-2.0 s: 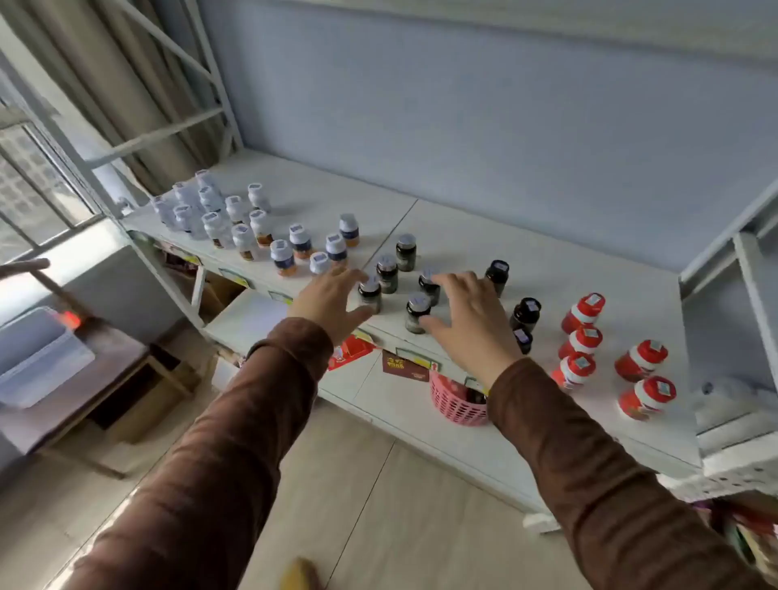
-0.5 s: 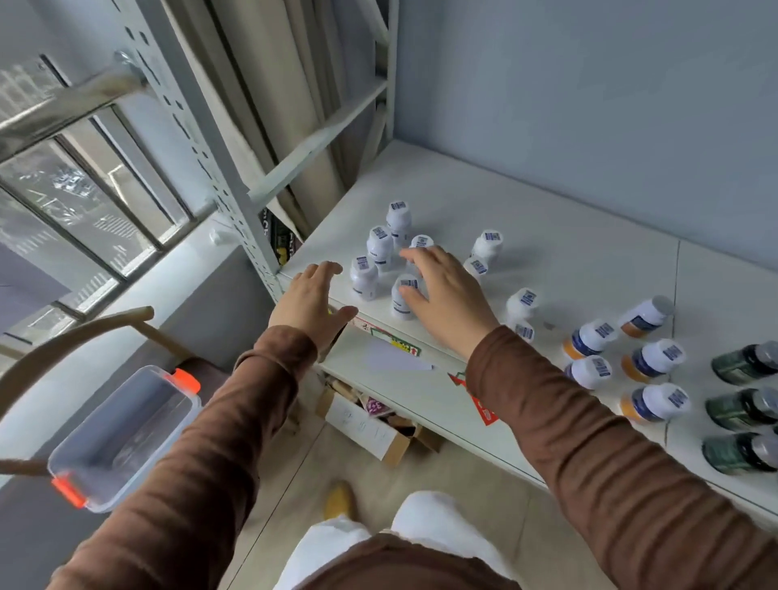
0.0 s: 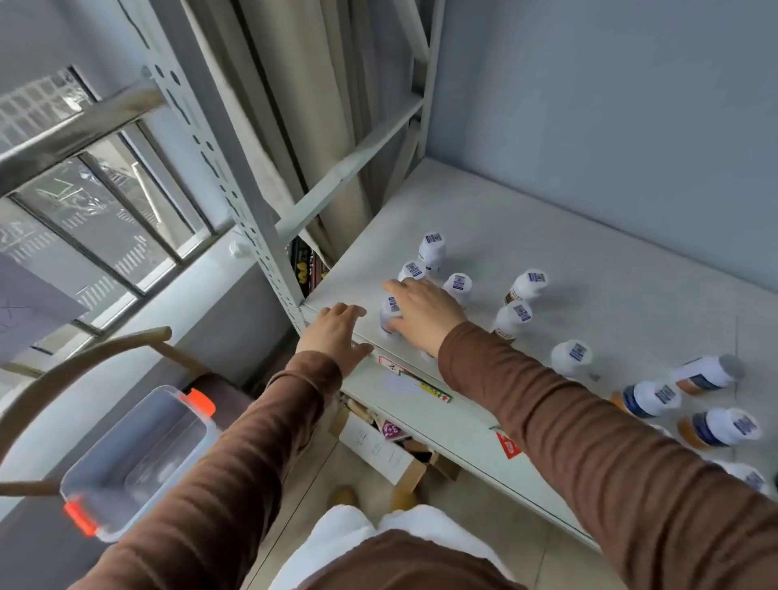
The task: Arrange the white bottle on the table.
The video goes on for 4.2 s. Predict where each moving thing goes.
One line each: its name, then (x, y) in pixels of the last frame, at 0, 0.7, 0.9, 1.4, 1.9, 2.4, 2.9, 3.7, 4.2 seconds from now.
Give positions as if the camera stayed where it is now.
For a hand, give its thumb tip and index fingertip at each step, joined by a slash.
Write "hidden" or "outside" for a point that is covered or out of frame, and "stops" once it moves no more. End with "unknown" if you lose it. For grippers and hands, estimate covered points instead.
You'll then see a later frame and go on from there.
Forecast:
white bottle with blue label: (390, 315) (399, 288) (414, 266) (417, 261) (399, 306) (401, 318) stops
white bottle with blue label: (412, 274) (412, 274) (412, 274) (412, 274) (412, 274) (412, 274) (412, 276) (437, 193) (437, 221)
left hand: (373, 341)/(364, 308) (397, 314)/(388, 298) (395, 272)/(419, 288) (423, 295)/(396, 272) (371, 322)/(372, 287) (384, 288)/(386, 261) (396, 298)/(399, 269) (412, 201)/(454, 228) (443, 259)/(409, 232)
right hand: (395, 319)/(394, 297) (410, 280)/(407, 260) (419, 228)/(426, 241) (439, 240)/(424, 216) (400, 306)/(395, 285) (409, 276)/(418, 251) (404, 285)/(413, 262) (444, 143)/(452, 168) (457, 202)/(454, 180)

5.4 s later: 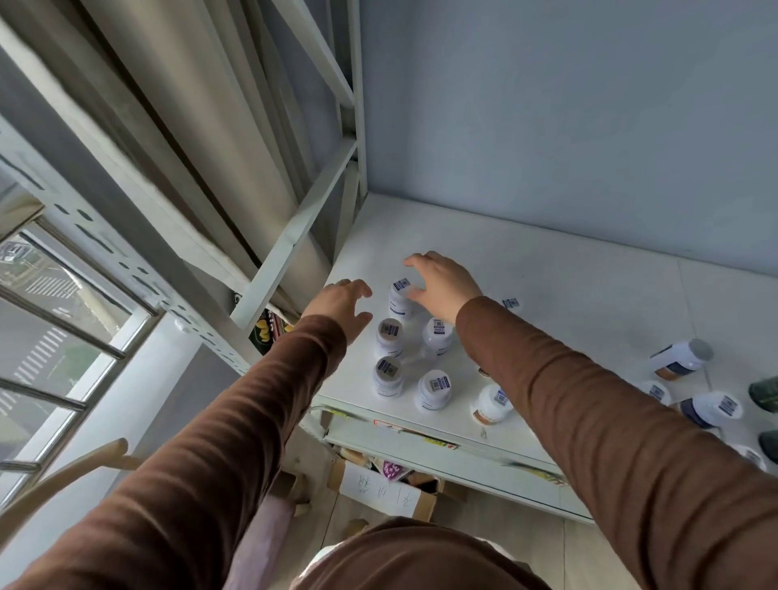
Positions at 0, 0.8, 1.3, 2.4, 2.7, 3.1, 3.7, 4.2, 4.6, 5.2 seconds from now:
white bottle with blue label: (401, 298) (415, 230) (428, 240) (402, 299) stops
white bottle with blue label: (433, 391) (433, 391) (433, 391) (433, 391) (433, 391) (433, 391) (433, 387) (462, 372) (468, 368) (450, 377)
left hand: (368, 309)/(367, 291) (404, 256)/(398, 249) (422, 266)/(421, 266) (358, 319)/(358, 302) (379, 324)/(376, 299) (422, 397)/(411, 367) (449, 433)/(417, 400) (486, 417)/(455, 395) (457, 391)/(483, 388) (438, 424)/(419, 399)
right hand: (412, 287)/(409, 262) (418, 202)/(420, 213) (433, 187)/(433, 216) (405, 299)/(406, 270) (426, 322)/(427, 298) (452, 394)/(442, 365) (443, 382)/(431, 358) (488, 355)/(464, 346) (467, 333)/(481, 343) (453, 391)/(466, 369)

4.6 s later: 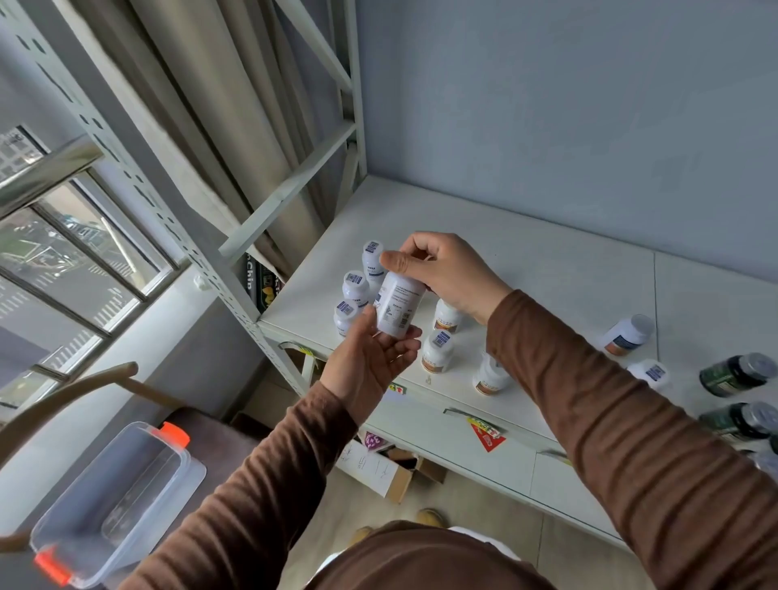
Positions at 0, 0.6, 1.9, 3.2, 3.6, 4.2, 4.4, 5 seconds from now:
white bottle with blue label: (399, 300) (398, 322) (392, 336) stops
white bottle with blue label: (394, 286) (394, 286) (396, 290) (435, 241) (430, 257) (401, 292) (404, 297) (407, 298)
left hand: (377, 308)/(406, 315) (376, 353)/(365, 332) (381, 299)/(375, 281) (417, 259)/(432, 266) (440, 294)/(412, 272) (370, 306)/(368, 290) (374, 306)/(372, 291) (427, 350)/(424, 322)
right hand: (382, 254)/(401, 270) (390, 324)/(405, 308) (393, 299)/(396, 275) (436, 198)/(428, 206) (444, 238)/(430, 215) (402, 289)/(407, 274) (403, 298)/(408, 281) (442, 347)/(442, 319)

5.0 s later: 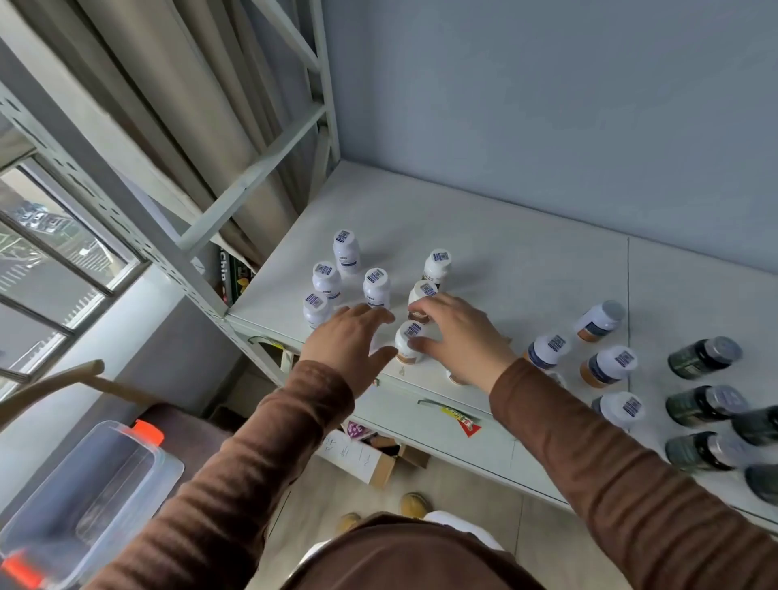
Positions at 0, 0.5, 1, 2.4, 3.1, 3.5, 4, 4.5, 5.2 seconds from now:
white bottle with brown label: (410, 342) (402, 345) (419, 327) (411, 348) stops
white bottle with brown label: (423, 297) (423, 297) (423, 297) (423, 297) (423, 302) (431, 258) (425, 255) (430, 262) (424, 299)
left hand: (395, 343)/(393, 314) (394, 381)/(379, 345) (394, 336)/(423, 342) (389, 385)/(383, 355) (405, 303)/(400, 278) (429, 293)/(411, 267) (402, 259)/(446, 283) (448, 299)/(406, 272) (394, 307)/(393, 284)
right hand: (412, 340)/(412, 310) (409, 339)/(405, 321) (416, 282)/(439, 304) (403, 355)/(402, 321) (422, 305)/(420, 279) (448, 239)/(438, 230) (427, 205)/(437, 222) (452, 234)/(432, 211) (423, 299)/(424, 280)

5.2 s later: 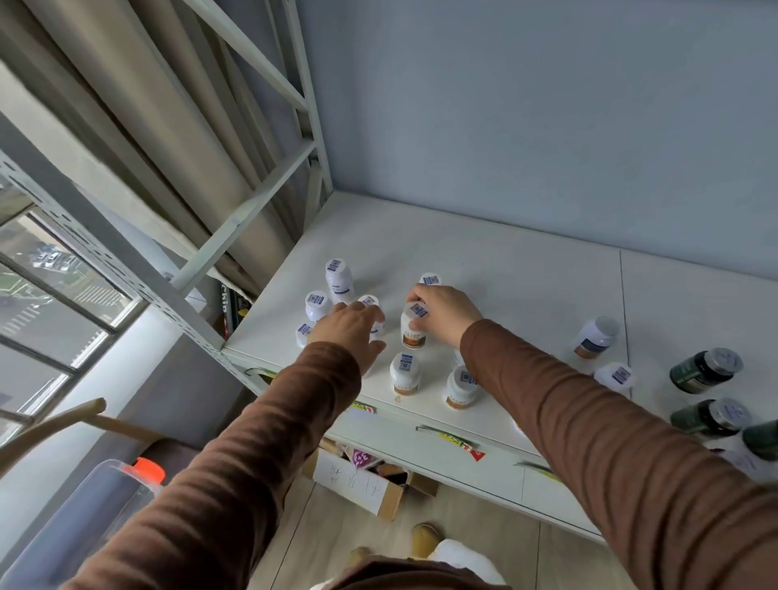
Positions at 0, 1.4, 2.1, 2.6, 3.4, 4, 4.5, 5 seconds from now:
white bottle with brown label: (429, 282) (464, 253) (549, 339) (568, 319) (436, 293) stops
white bottle with brown label: (462, 387) (462, 387) (462, 387) (462, 387) (462, 387) (462, 387) (459, 388) (513, 385)
left hand: (384, 334)/(383, 310) (462, 290)/(435, 260) (503, 332)/(557, 359) (570, 353)/(529, 332) (416, 315)/(413, 309) (450, 360)/(442, 344) (455, 416)/(437, 388) (553, 424)/(503, 397)
right hand: (414, 324)/(414, 305) (476, 241)/(460, 229) (541, 281)/(530, 287) (560, 287)/(536, 269) (432, 294)/(434, 280) (481, 351)/(468, 333) (463, 394)/(452, 367) (531, 356)/(514, 349)

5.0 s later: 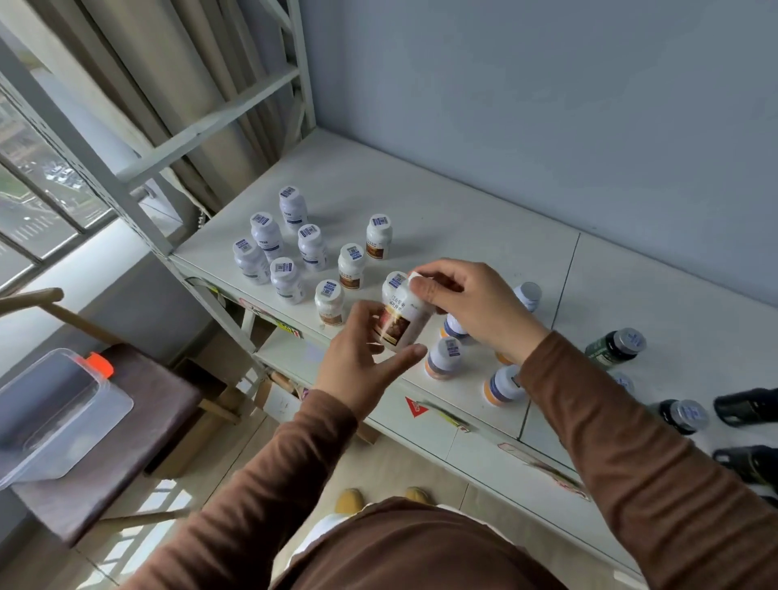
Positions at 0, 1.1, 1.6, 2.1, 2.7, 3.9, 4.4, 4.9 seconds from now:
white bottle with brown label: (405, 314) (409, 317) (387, 329) stops
white bottle with brown label: (394, 286) (394, 286) (394, 286) (394, 286) (437, 250) (445, 248) (407, 283) (406, 292)
left hand: (425, 349)/(392, 322) (381, 381)/(367, 335) (368, 376)/(360, 334) (386, 293)/(381, 266) (424, 290)/(409, 252) (441, 287)/(426, 261) (378, 297)/(375, 281) (386, 302)/(384, 279)
right hand: (411, 279)/(410, 279) (408, 313)/(408, 287) (379, 330)/(379, 295) (407, 291)/(399, 261) (450, 239)/(442, 224) (453, 234)/(449, 217) (404, 283)/(411, 270) (422, 291)/(431, 267)

